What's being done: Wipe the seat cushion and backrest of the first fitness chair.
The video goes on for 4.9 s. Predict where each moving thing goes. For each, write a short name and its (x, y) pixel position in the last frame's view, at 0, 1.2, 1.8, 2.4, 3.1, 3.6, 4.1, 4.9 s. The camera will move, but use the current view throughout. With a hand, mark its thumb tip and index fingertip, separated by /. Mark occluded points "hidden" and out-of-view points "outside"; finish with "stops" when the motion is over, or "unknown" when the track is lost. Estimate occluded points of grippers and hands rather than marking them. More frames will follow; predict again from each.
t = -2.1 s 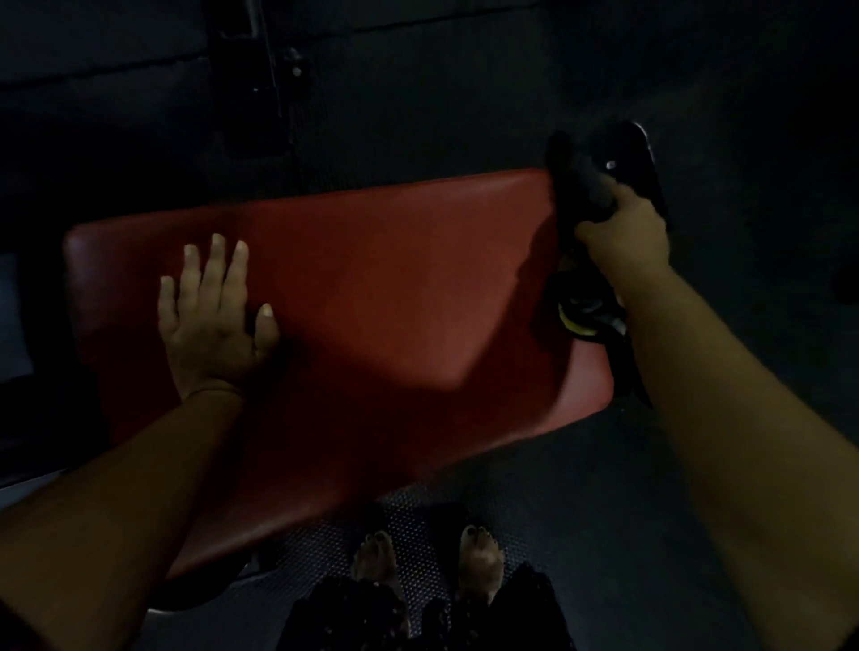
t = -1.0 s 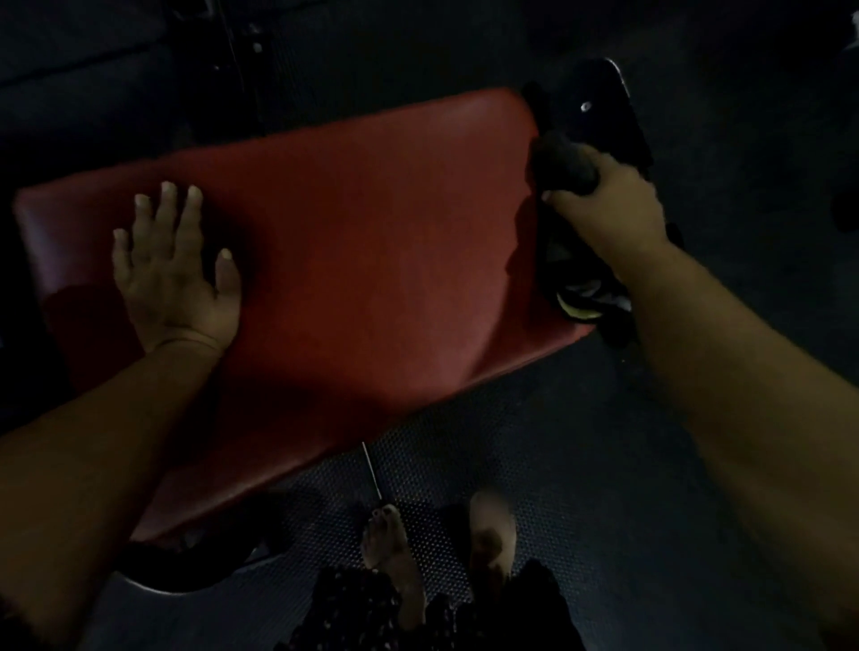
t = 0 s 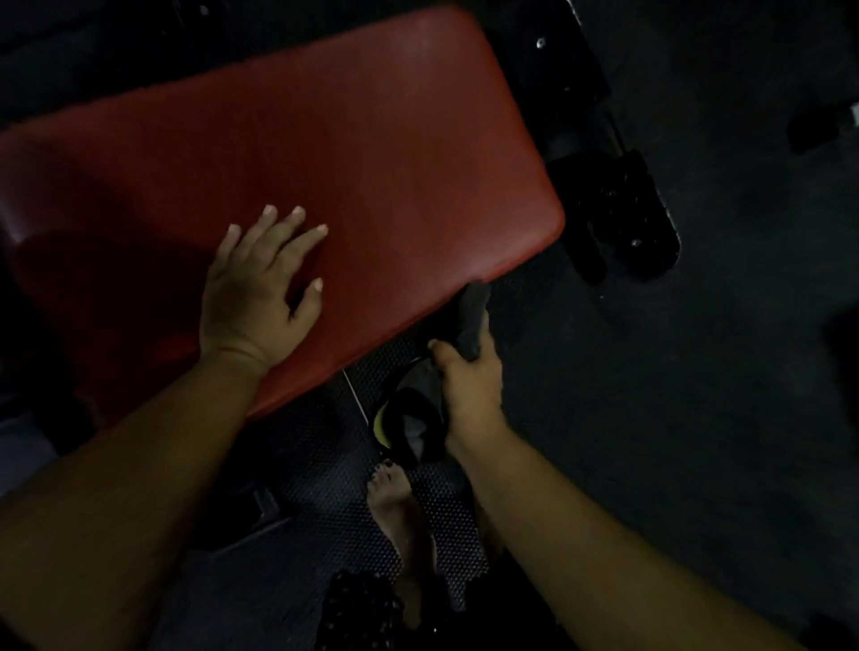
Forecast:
dark gray cleaning cloth: (436, 376) (369, 388) (337, 424) (370, 369) (325, 395) (62, 280) (78, 331) outside
left hand: (314, 276)/(313, 224) (313, 274)/(313, 221) (316, 282)/(315, 234) (206, 332)/(195, 278) (207, 329)/(199, 278) (238, 402)/(201, 361) (223, 403)/(191, 361) (169, 317)/(101, 293)
right hand: (434, 346)/(472, 303) (377, 360)/(431, 322) (337, 399)/(379, 336) (358, 407)/(326, 409) (342, 444)/(283, 457) (47, 296)/outside (40, 327)/(41, 348) (21, 204)/outside

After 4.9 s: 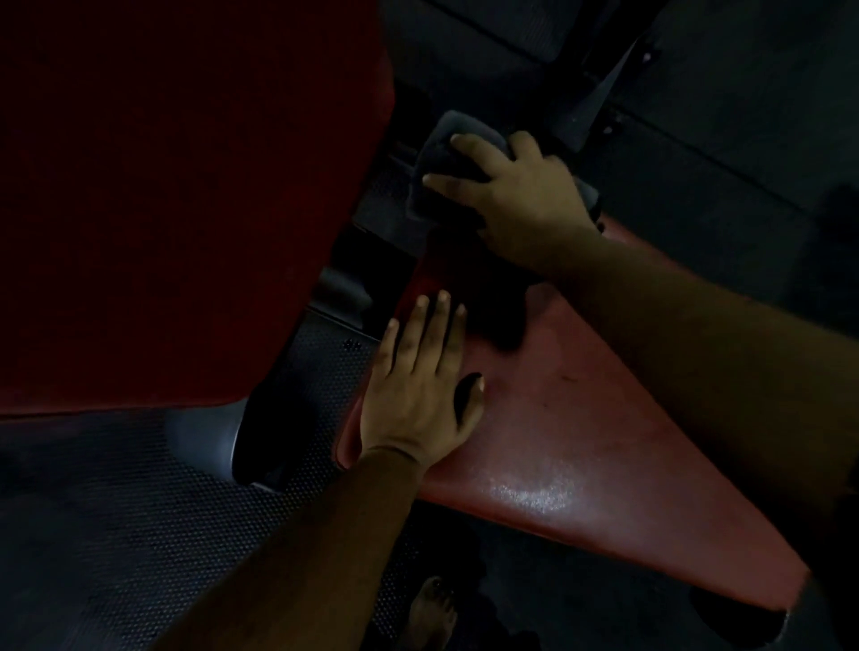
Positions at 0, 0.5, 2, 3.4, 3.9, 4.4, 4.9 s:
dark gray cleaning cloth: (490, 185) (502, 156) (612, 243) (801, 568) hidden hidden hidden
left hand: (472, 373)/(448, 308) (476, 365)/(450, 305) (462, 371)/(445, 301) (460, 579)/(409, 432) unknown
right hand: (473, 210)/(432, 170) (479, 167)/(471, 110) (625, 226)/(612, 176) (770, 518)/(712, 422) unknown

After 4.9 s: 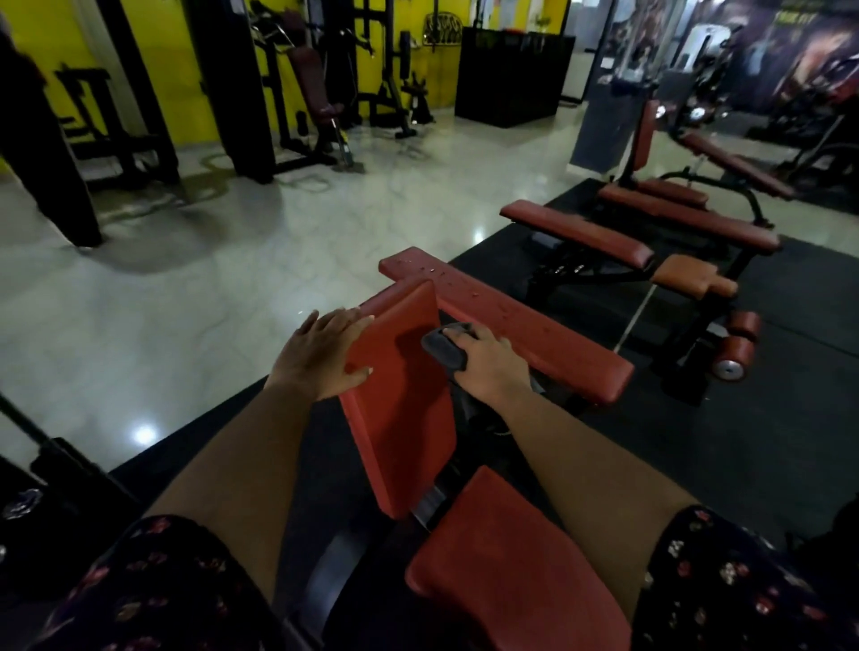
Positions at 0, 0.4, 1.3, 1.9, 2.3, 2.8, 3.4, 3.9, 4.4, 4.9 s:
dark gray cleaning cloth: (463, 369) (425, 348) (376, 346) (381, 354) (394, 336) (439, 320) (404, 365) (390, 390) (438, 340) (439, 345)
left hand: (371, 365)/(369, 307) (363, 373)/(341, 304) (370, 364)/(335, 324) (366, 374)/(338, 334) (353, 365)/(336, 333) (376, 324)/(375, 298) (379, 321)/(380, 299) (382, 332)/(378, 300) (382, 339)/(394, 312) (388, 340)/(393, 314)
right hand: (457, 369)/(448, 327) (415, 354)/(394, 308) (365, 376)/(342, 344) (365, 389)/(344, 357) (381, 358)/(367, 337) (428, 313)/(430, 288) (382, 376)/(379, 346) (378, 408)/(360, 395) (425, 345)/(420, 324) (425, 348)/(428, 317)

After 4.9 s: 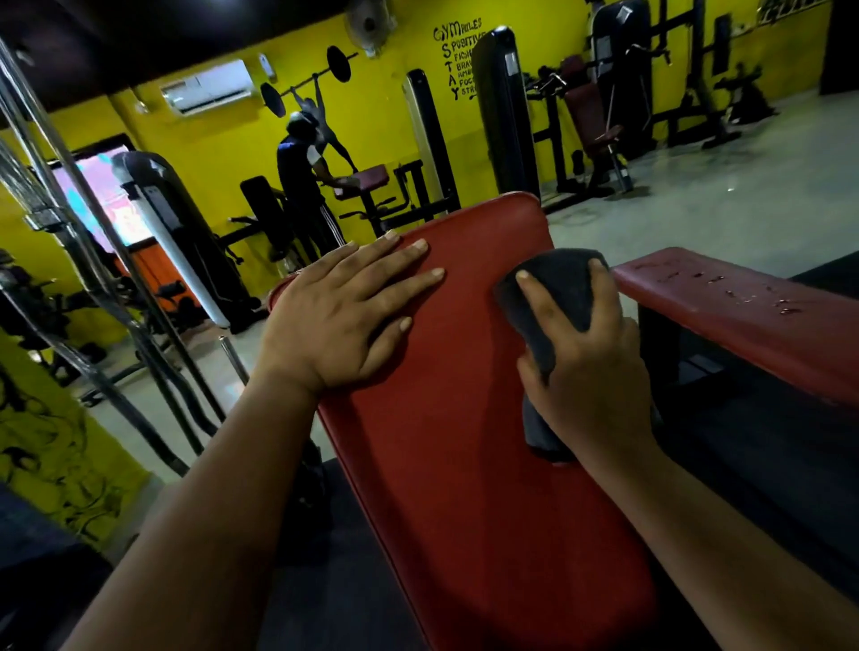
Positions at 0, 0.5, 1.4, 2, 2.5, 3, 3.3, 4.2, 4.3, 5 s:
dark gray cleaning cloth: (564, 346) (462, 457) (543, 395) (490, 481) (458, 515) (610, 451) (530, 529) (552, 504) (598, 480) (513, 564)
left hand: (406, 307)/(428, 257) (403, 308)/(427, 257) (439, 316)/(476, 272) (451, 331)/(482, 291) (451, 333)/(480, 291) (451, 336)/(473, 294) (450, 336)/(471, 293) (453, 343)/(471, 293) stops
right hand: (532, 350)/(530, 276) (409, 488)/(399, 399) (531, 402)/(497, 356) (431, 497)/(438, 407) (417, 539)/(373, 510) (578, 470)/(573, 394) (488, 517)/(511, 434) (544, 523)/(494, 480) (580, 504)/(541, 441) (458, 558)/(492, 471)

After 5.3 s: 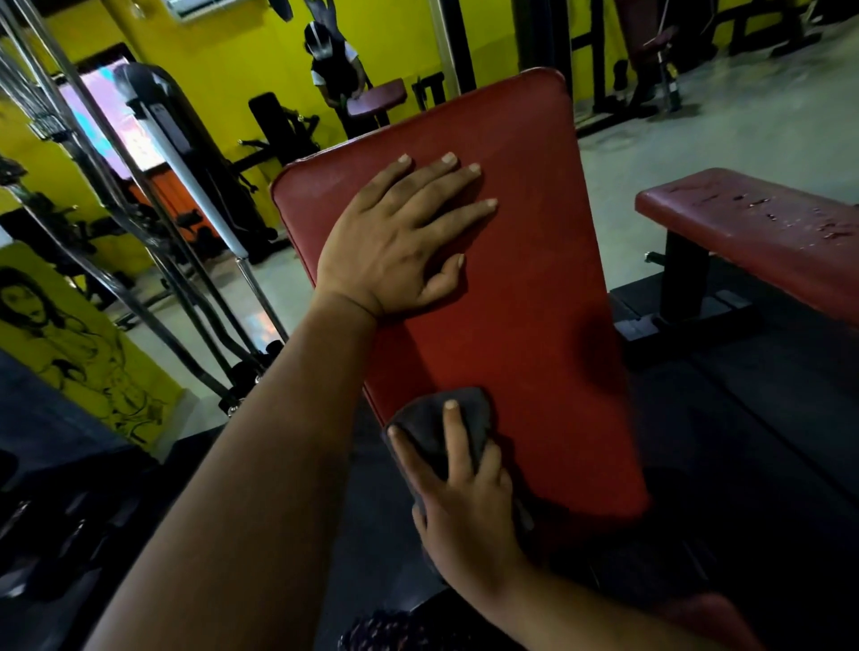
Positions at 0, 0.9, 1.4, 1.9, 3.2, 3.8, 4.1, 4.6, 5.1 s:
dark gray cleaning cloth: (454, 467) (629, 432) (490, 510) (513, 538) (578, 549) (758, 563) (678, 577) (657, 545) (652, 532)
left hand: (459, 243)/(483, 185) (460, 243)/(479, 186) (462, 242)/(476, 186) (462, 241)/(476, 185) (463, 256)/(487, 191) (466, 254)/(486, 191) (465, 255)/(486, 195) (466, 259)/(486, 196) (544, 361)/(573, 308)
right hand: (412, 520)/(404, 427) (598, 448)/(590, 383) (446, 499)/(487, 434) (512, 584)/(461, 547) (569, 586)/(529, 566) (742, 572)/(720, 505) (667, 533)/(663, 498) (649, 498)/(648, 464) (637, 498)/(642, 445)

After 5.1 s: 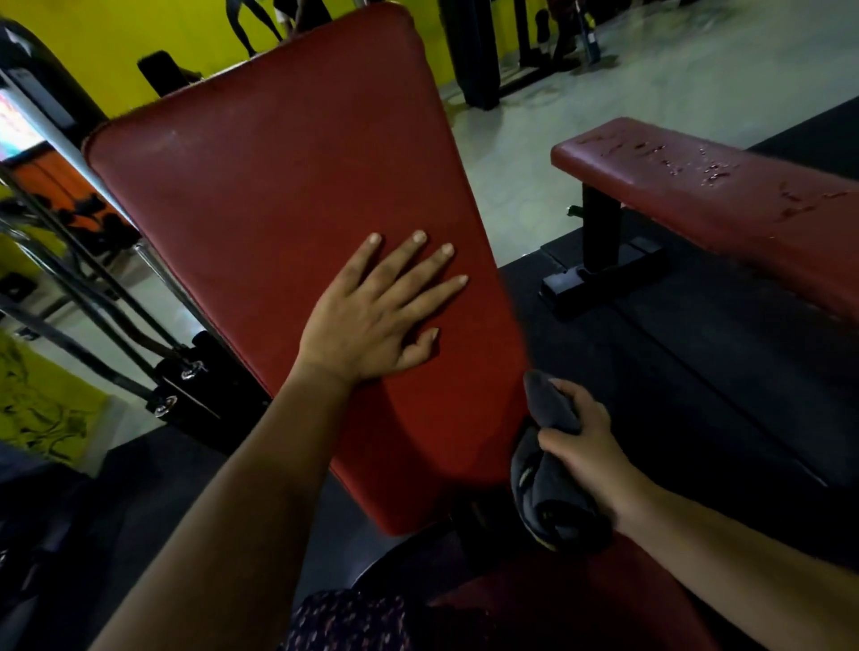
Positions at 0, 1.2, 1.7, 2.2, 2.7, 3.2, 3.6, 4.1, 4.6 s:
dark gray cleaning cloth: (553, 466) (536, 327) (510, 262) (511, 284) (493, 260) (464, 168) (439, 97) (398, 67) (266, 74)
left hand: (436, 319)/(456, 262) (434, 317)/(455, 262) (438, 326)/(443, 252) (434, 314)/(406, 223) (423, 305)/(407, 222) (422, 303)/(403, 222) (320, 231)/(265, 162) (312, 251)/(254, 194) (315, 253)/(262, 196)
right hand: (538, 437)/(543, 389) (518, 317)/(504, 273) (492, 227)/(482, 181) (485, 233)/(481, 193) (479, 214)/(473, 179) (434, 106)/(452, 55) (384, 10)/outside outside (139, 73)/(121, 65)

